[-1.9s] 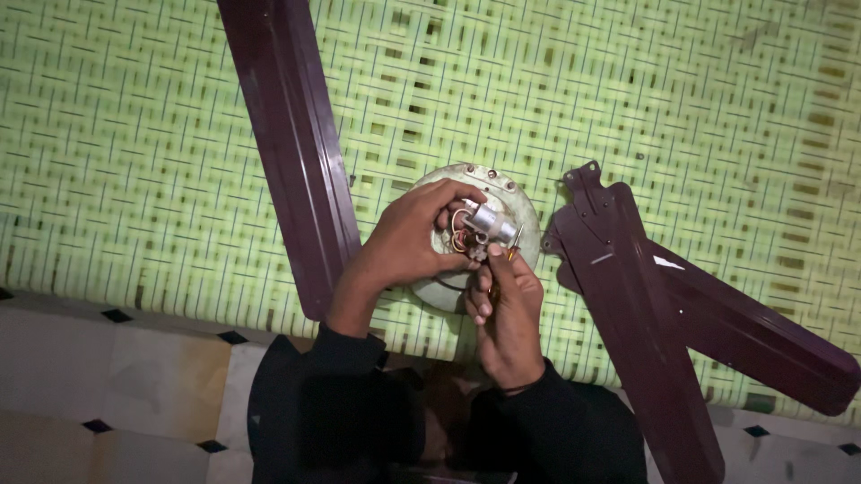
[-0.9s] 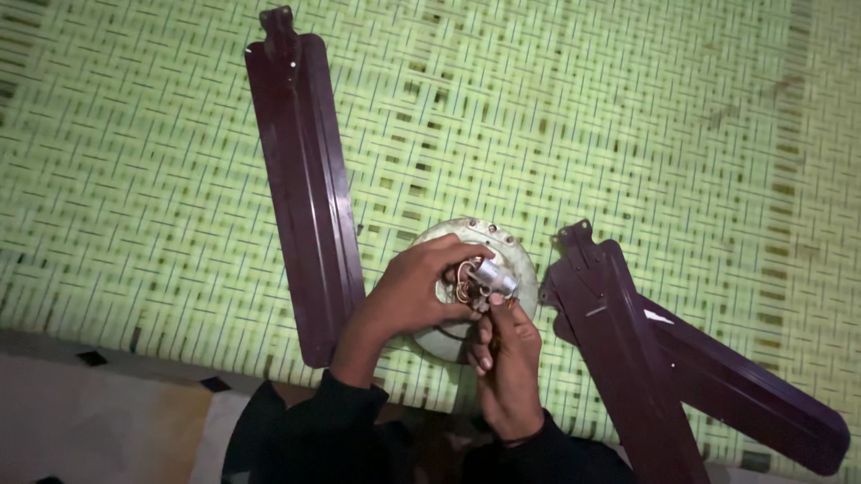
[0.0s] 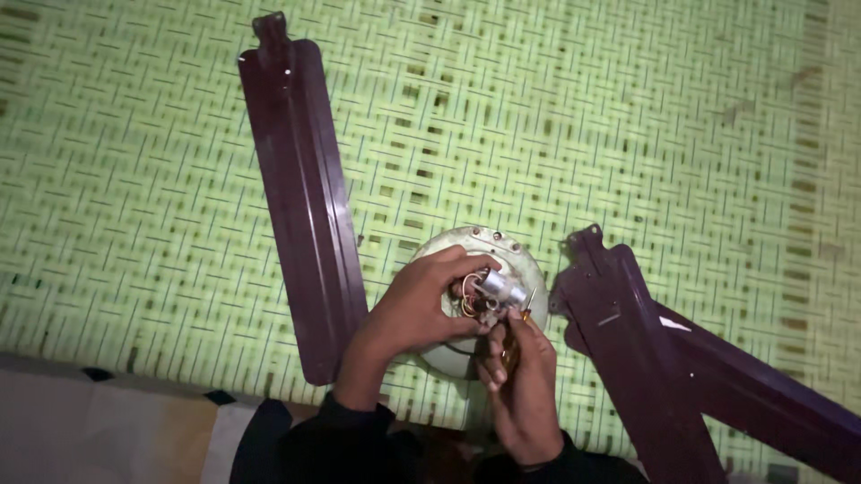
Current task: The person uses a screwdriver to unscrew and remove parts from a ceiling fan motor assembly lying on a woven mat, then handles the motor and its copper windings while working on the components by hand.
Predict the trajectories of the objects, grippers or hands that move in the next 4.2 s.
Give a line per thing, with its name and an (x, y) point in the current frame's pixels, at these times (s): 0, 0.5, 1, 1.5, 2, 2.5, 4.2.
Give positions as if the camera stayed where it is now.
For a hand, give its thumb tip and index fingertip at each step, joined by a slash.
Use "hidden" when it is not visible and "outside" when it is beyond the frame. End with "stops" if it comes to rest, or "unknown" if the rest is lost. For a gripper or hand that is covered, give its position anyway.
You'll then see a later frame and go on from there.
small yellow screwdriver: (525, 316) (523, 311) (525, 316) (527, 314) (525, 313) (520, 314) (537, 304)
left hand: (483, 332)/(497, 267) (487, 330)/(500, 261) (476, 331)/(493, 264) (483, 329)/(493, 259) (482, 329)/(492, 263) (482, 339)/(486, 235) outside
right hand: (516, 316)/(501, 329) (510, 308)/(495, 327) (503, 308)/(496, 325) (504, 309)/(500, 313) (504, 307)/(495, 310) (501, 310)/(494, 320) (512, 310)/(501, 315)

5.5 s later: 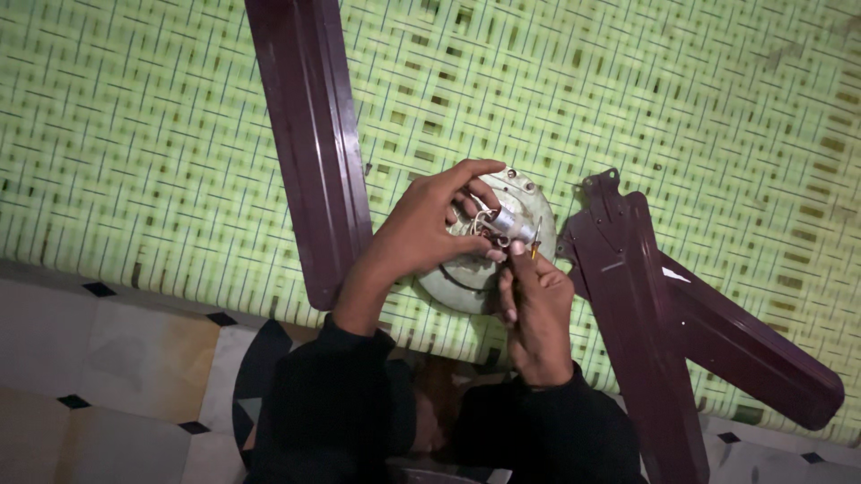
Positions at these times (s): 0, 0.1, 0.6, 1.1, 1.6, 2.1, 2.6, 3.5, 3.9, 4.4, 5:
left hand: (498, 262)/(507, 167) (494, 262)/(502, 168) (494, 260)/(503, 169) (493, 261)/(503, 169) (492, 259)/(503, 170) (491, 259)/(502, 171) (490, 258)/(503, 170) (488, 257)/(502, 170) (483, 256)/(502, 186) (475, 257)/(503, 205) (480, 271)/(500, 209)
right hand: (519, 244)/(502, 267) (513, 248)/(497, 265) (513, 250)/(501, 264) (512, 249)/(496, 260) (512, 249)/(499, 259) (510, 248)/(499, 263) stops

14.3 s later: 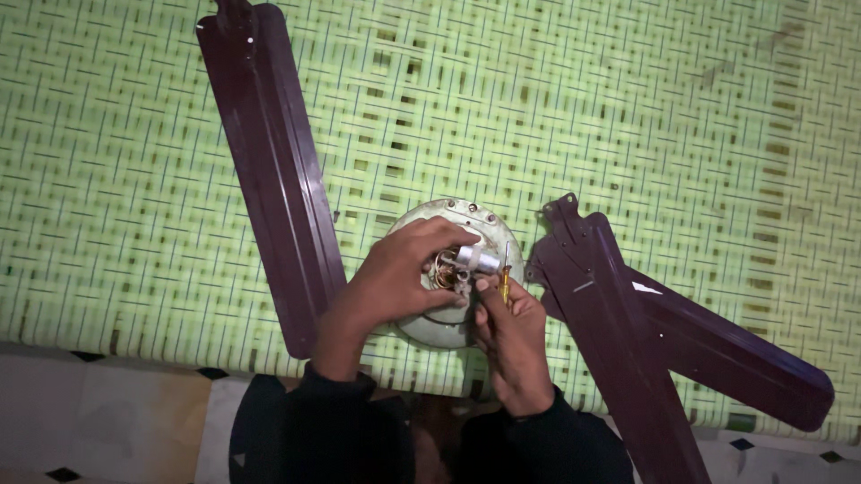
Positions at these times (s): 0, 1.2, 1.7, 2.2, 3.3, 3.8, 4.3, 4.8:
round white ceiling fan motor: (452, 273) (447, 274) (449, 271) (446, 272) (446, 271) (447, 270) (444, 267) (423, 239)
small yellow screwdriver: (504, 284) (507, 275) (494, 289) (489, 287) (515, 278) (526, 269) (526, 266) (513, 268)
silver cylindrical capacitor: (479, 259) (467, 262) (467, 257) (463, 260) (426, 231) (420, 240) (421, 228) (390, 209)
left hand: (461, 303)/(474, 239) (458, 308)/(472, 245) (468, 310)/(478, 245) (454, 311)/(479, 234) (432, 285)/(447, 210) (454, 289)/(435, 233) (447, 269)/(438, 221) (418, 233)/(411, 199)
right hand: (483, 281)/(481, 295) (491, 272)/(487, 270) (476, 275)/(470, 273) (469, 280)/(465, 273) (496, 266)/(493, 268) (508, 257)/(509, 255) (511, 256)/(512, 263) (497, 258)/(492, 268)

